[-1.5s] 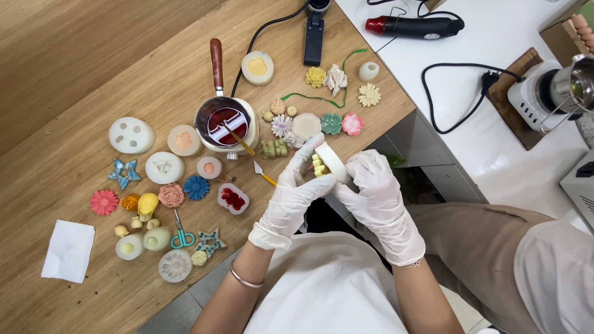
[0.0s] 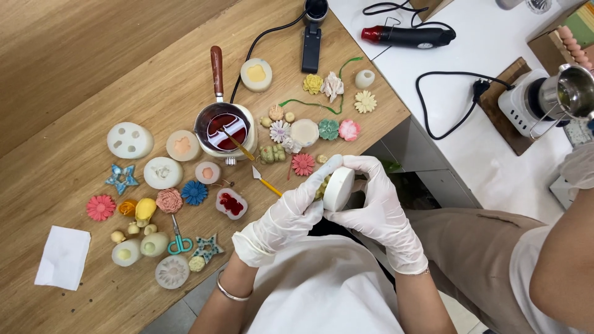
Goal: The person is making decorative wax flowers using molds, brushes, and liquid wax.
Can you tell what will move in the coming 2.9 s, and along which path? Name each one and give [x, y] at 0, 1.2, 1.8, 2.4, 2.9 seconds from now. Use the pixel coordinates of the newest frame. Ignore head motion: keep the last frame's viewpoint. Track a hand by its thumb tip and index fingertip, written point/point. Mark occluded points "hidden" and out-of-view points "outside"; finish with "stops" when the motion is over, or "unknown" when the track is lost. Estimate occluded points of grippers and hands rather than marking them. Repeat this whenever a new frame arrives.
pale yellow wax daisy: [324, 187] [340, 205] [301, 182] [270, 185] [224, 210]
round white silicone daisy mold: [339, 189] [346, 214] [380, 198] [304, 193] [381, 116]
left hand: [320, 205]/[335, 159] [321, 212]/[336, 186] [268, 176]/[299, 165] [226, 180]/[268, 165] [197, 217]/[208, 192]
right hand: [327, 216]/[347, 162] [324, 230]/[364, 190] [363, 214]/[417, 166] [334, 199]/[366, 152] [345, 146]/[370, 122]

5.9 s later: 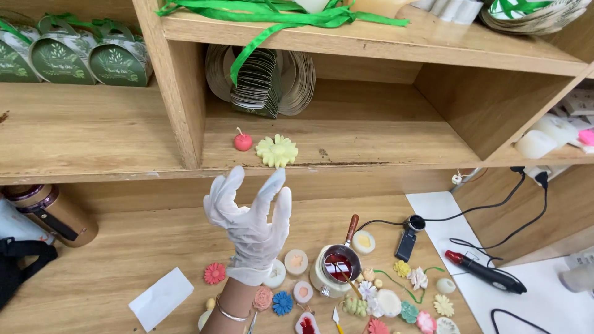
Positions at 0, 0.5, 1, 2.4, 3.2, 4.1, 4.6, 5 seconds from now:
small long-handled gold spoon: [349, 280] [349, 280] [349, 280] [355, 269] [354, 265] [347, 313] [335, 323] [325, 328]
left hand: [286, 191]/[280, 175] [278, 193]/[285, 175] [310, 245]/[304, 212] outside outside outside outside outside

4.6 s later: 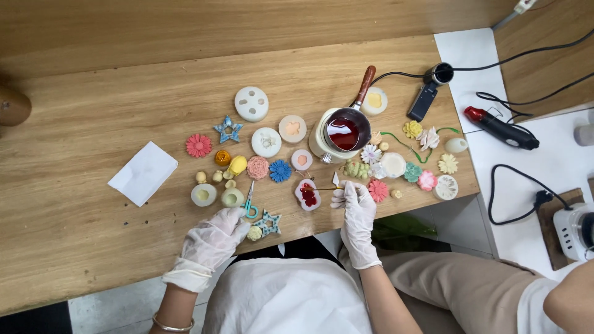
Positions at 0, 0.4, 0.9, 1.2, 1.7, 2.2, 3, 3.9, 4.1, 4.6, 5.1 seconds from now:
small long-handled gold spoon: [329, 189] [292, 190] [271, 194] [303, 207] [370, 200] [373, 151] [398, 193] [334, 208] [333, 208] [374, 158] [371, 130]
left hand: [245, 224]/[239, 219] [288, 231]/[281, 223] [272, 240]/[268, 234] [265, 242]/[261, 231] [285, 272]/[280, 259] [288, 276]/[280, 263] [285, 259]/[275, 245] [259, 247]/[252, 233] [254, 239]/[247, 224] [237, 231]/[235, 218] [264, 229]/[253, 216]
right hand: [350, 184]/[342, 185] [329, 196]/[327, 192] [313, 201]/[314, 195] [330, 208]/[328, 200] [392, 184]/[375, 179] [376, 136]/[366, 136] [407, 171]/[393, 168] [370, 199]/[354, 201] [379, 205]/[360, 207] [424, 183]/[400, 173] [390, 140]/[374, 140]

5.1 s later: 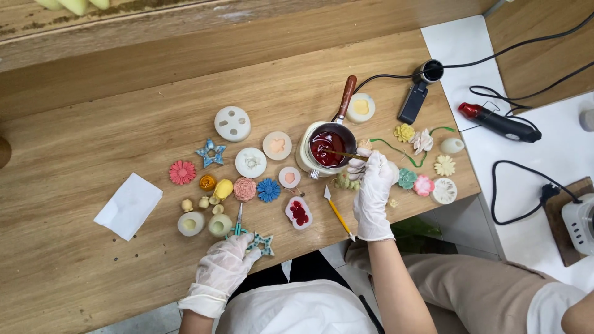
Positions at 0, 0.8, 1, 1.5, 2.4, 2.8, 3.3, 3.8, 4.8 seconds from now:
small long-handled gold spoon: [347, 154] [346, 185] [334, 204] [323, 207] [342, 147] [339, 150] [343, 179] [322, 202] [345, 148]
right hand: [376, 152]/[361, 152] [391, 185]/[374, 182] [372, 202]/[357, 201] [350, 199]/[338, 202] [377, 145]/[362, 144] [374, 149]/[360, 148] [386, 176]/[369, 177] [353, 195]/[340, 198] [381, 147]/[365, 146]

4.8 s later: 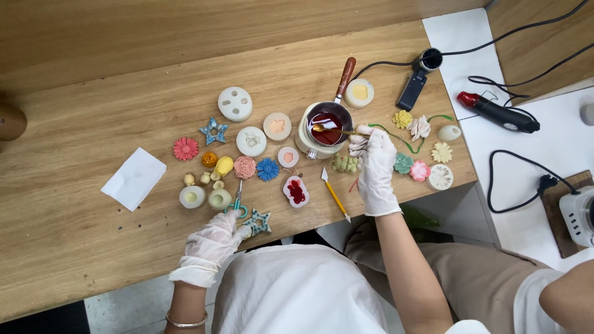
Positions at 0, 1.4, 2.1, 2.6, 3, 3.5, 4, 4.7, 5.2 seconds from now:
small long-handled gold spoon: [342, 132] [319, 185] [329, 182] [337, 132] [340, 133] [345, 157] [320, 187] [339, 163] [339, 130]
right hand: [377, 130]/[362, 130] [351, 178]/[338, 180] [367, 169]/[349, 178] [371, 127]/[358, 129] [376, 128]/[361, 130] [387, 152]/[371, 154] [350, 178]/[338, 182] [386, 156]/[366, 159] [370, 123]/[356, 127]

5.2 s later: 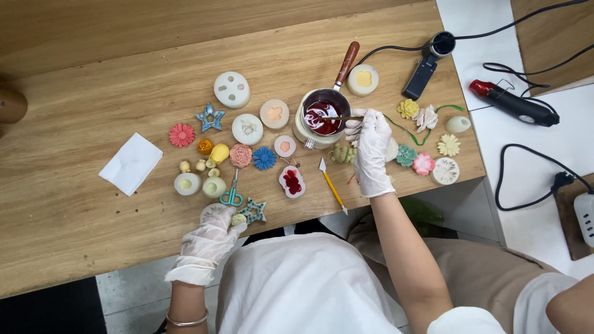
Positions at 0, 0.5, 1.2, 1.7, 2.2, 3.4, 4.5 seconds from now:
small long-handled gold spoon: [339, 118] [346, 121] [316, 185] [326, 177] [340, 128] [334, 126] [334, 126]
yellow-handled sculpting tool: [333, 187] [333, 187] [333, 187] [333, 187] [333, 187] [328, 152] [325, 151]
left hand: [244, 223]/[232, 209] [247, 223]/[235, 206] [243, 221]/[233, 204] [242, 221]/[232, 205] [249, 221]/[239, 206] [290, 135]/[280, 139] [274, 195]/[258, 169]
right hand: [372, 111]/[357, 114] [390, 117]/[372, 119] [347, 176]/[335, 180] [372, 168]/[351, 174] [362, 129]/[353, 127] [334, 161]/[332, 151] [337, 160]/[330, 152]

